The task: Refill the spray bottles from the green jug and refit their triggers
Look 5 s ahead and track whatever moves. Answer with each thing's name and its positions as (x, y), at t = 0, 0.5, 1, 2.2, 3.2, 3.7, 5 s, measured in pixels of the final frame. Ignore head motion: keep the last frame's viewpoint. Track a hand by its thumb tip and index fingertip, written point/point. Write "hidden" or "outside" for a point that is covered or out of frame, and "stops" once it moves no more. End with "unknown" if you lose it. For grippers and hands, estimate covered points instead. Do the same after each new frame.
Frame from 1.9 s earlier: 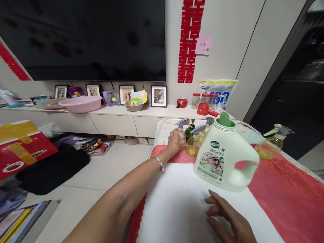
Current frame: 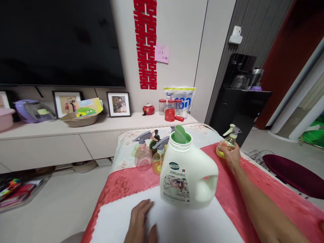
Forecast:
ribbed yellow-green bottle: (239, 177) (267, 233) hidden hidden outside (230, 150) (206, 130)
grey and green spray trigger: (255, 149) (314, 185) hidden hidden outside outside outside

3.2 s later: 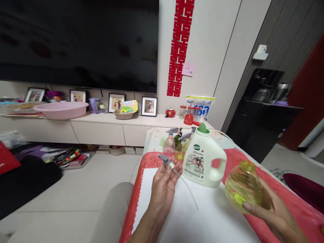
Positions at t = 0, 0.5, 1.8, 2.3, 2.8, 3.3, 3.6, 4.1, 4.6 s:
ribbed yellow-green bottle: (244, 188) (232, 136) (221, 126) (220, 120) (221, 121) (222, 202) (216, 206) (199, 205) (190, 209)
grey and green spray trigger: (166, 161) (167, 164) (163, 163) (163, 164) (163, 165) (152, 164) (159, 166) (179, 173) (180, 176)
left hand: (173, 164)/(172, 159) (176, 170)/(177, 167) (175, 170)/(177, 168) (175, 170)/(177, 168) (175, 171)/(176, 167) (159, 164)/(158, 159) (165, 165)/(163, 160) (186, 180)/(185, 171) (185, 185)/(185, 177)
right hand: (243, 199)/(243, 169) (231, 144)/(230, 124) (234, 127)/(215, 119) (229, 119)/(213, 118) (235, 118)/(219, 113) (221, 211)/(220, 182) (215, 215)/(214, 187) (194, 214)/(198, 184) (186, 220)/(189, 186)

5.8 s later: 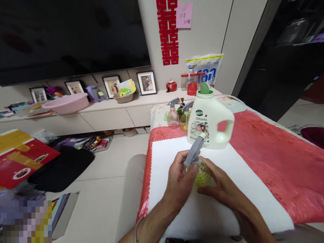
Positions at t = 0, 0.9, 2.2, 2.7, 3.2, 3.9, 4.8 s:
ribbed yellow-green bottle: (201, 174) (200, 173) (173, 144) (177, 127) (179, 127) (176, 127) (176, 127)
grey and green spray trigger: (194, 152) (199, 154) (165, 122) (174, 110) (177, 108) stops
left hand: (201, 163)/(197, 154) (206, 165)/(195, 153) (178, 138)/(174, 130) (182, 121)/(178, 114) (181, 125)/(175, 116) (177, 163)/(177, 157) (170, 157)/(178, 185)
right hand: (199, 187)/(194, 156) (199, 187)/(194, 158) (205, 174)/(203, 154) (210, 173)/(206, 156) (210, 173)/(207, 157) (211, 169)/(207, 158) (221, 162)/(218, 183)

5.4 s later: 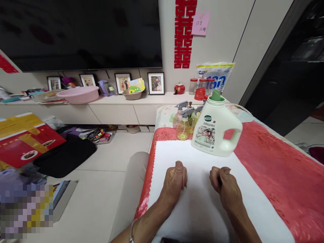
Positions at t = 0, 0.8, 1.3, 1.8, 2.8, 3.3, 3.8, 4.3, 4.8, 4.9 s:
ribbed yellow-green bottle: (183, 130) (183, 130) (183, 130) (184, 129) (188, 169) (195, 179) (198, 184) stops
grey and green spray trigger: (188, 113) (188, 113) (188, 113) (188, 112) (190, 147) (204, 160) (209, 166) (207, 166) stops
left hand: (178, 160)/(181, 187) (182, 161)/(185, 188) (187, 155)/(188, 159) (187, 127)/(179, 116) (197, 176)/(188, 159) (204, 181)/(196, 167) (204, 178)/(202, 170) (208, 187)/(203, 175) (210, 188)/(202, 180) (209, 188)/(203, 183)
right hand: (222, 165)/(218, 188) (219, 164)/(216, 188) (208, 167)/(203, 173) (213, 165)/(209, 162) (203, 171)/(202, 163) (199, 173)/(205, 165) (199, 173)/(202, 166) (202, 176)/(200, 163) (200, 177)/(203, 168) (201, 178)/(202, 167)

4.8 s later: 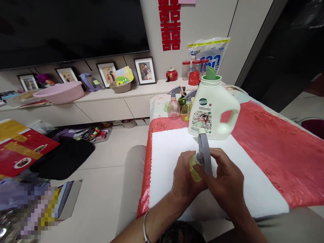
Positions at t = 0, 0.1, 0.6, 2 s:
grey and green spray trigger: (205, 152) (204, 152) (203, 152) (206, 161)
left hand: (209, 172)/(201, 165) (208, 172)/(202, 168) (209, 173)/(204, 159) (208, 172)/(205, 158)
right hand: (198, 164)/(201, 154) (199, 165)/(200, 154) (198, 162)/(214, 136) (204, 162)/(217, 135)

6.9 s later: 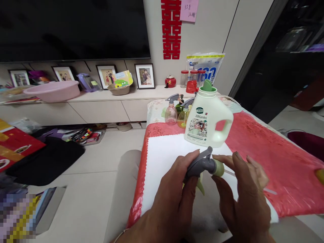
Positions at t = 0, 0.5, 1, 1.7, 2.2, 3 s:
ribbed yellow-green bottle: (190, 175) (190, 175) (190, 175) (190, 175) (215, 167) (214, 178)
grey and green spray trigger: (204, 166) (154, 133) (159, 138) stops
left hand: (196, 178)/(202, 153) (155, 138)/(152, 124) (161, 138)/(162, 134) (171, 166)/(177, 146) (208, 197)/(201, 162) (217, 203)/(208, 163)

